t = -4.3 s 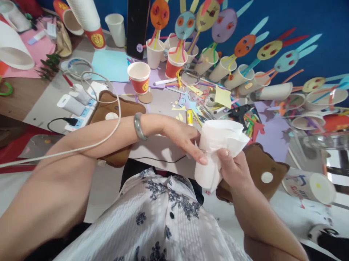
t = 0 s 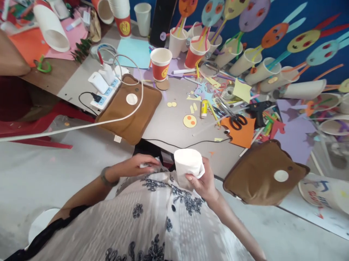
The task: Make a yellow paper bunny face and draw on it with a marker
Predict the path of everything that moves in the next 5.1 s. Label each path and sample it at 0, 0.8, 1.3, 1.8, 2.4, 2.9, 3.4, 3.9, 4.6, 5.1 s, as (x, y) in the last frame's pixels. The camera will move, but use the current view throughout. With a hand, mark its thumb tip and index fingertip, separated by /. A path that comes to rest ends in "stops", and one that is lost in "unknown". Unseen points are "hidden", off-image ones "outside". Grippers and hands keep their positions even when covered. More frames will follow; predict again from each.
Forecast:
white toilet paper roll: (188, 167) (203, 170) (208, 156) (191, 136) (192, 143) (200, 157) (203, 166) (196, 170) (291, 149) (299, 146)
piece of white tissue: hidden hidden (252, 194) (291, 233) (210, 178) (207, 191) (199, 179) (227, 180) (273, 182) (250, 172)
left hand: (151, 169)/(157, 160) (209, 170)/(208, 150) (218, 163)/(208, 141) (206, 138)/(191, 122) (206, 145)/(196, 126) (211, 171)/(212, 146) (196, 178)/(210, 155) (185, 182)/(195, 157) (188, 171)/(192, 154) (186, 174)/(193, 168)
right hand: (185, 174)/(191, 156) (245, 163)/(233, 172) (282, 172)/(266, 181) outside/(331, 223) (199, 176)/(197, 180) (202, 179)/(202, 165) (186, 174)/(186, 168) (201, 177)/(192, 164) (299, 160)/(301, 166) unknown

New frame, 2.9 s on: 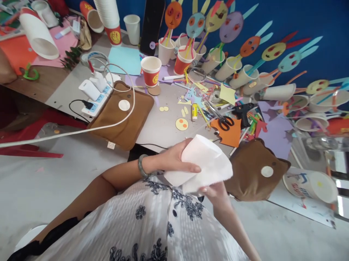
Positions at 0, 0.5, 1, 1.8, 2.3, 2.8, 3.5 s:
white toilet paper roll: (191, 159) (194, 168) (189, 172) (271, 146) (277, 144) (285, 140) (285, 140)
piece of white tissue: (201, 191) (193, 180) (219, 179) (259, 177) (238, 170) (213, 161) (191, 162)
left hand: (202, 172)/(203, 148) (189, 179)/(201, 156) (179, 184)/(188, 159) (181, 173)/(185, 156) (180, 177)/(186, 170) (208, 187)/(209, 149) (181, 156)/(178, 145)
right hand: (195, 180)/(195, 166) (180, 177)/(180, 170) (194, 178)/(186, 165) (278, 156)/(281, 161) unknown

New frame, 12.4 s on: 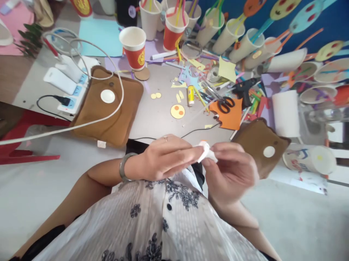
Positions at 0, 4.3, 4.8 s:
left hand: (192, 162)/(208, 158) (187, 167)/(184, 166) (178, 107)/(178, 111)

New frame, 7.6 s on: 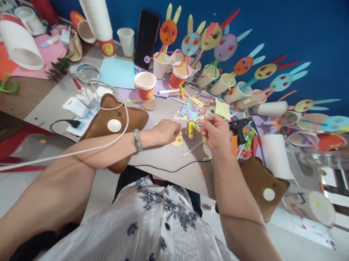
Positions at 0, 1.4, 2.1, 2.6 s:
yellow paper bunny face with orange eyes: (177, 140) (187, 135) stops
small yellow paper strip: (198, 126) (191, 127) stops
left hand: (174, 136)/(177, 134) (191, 133)/(186, 131) (188, 134)/(186, 128) (188, 133)/(186, 129)
right hand: (198, 120)/(206, 121) (192, 125)/(198, 123) (191, 125)/(196, 127) (189, 125)/(195, 127)

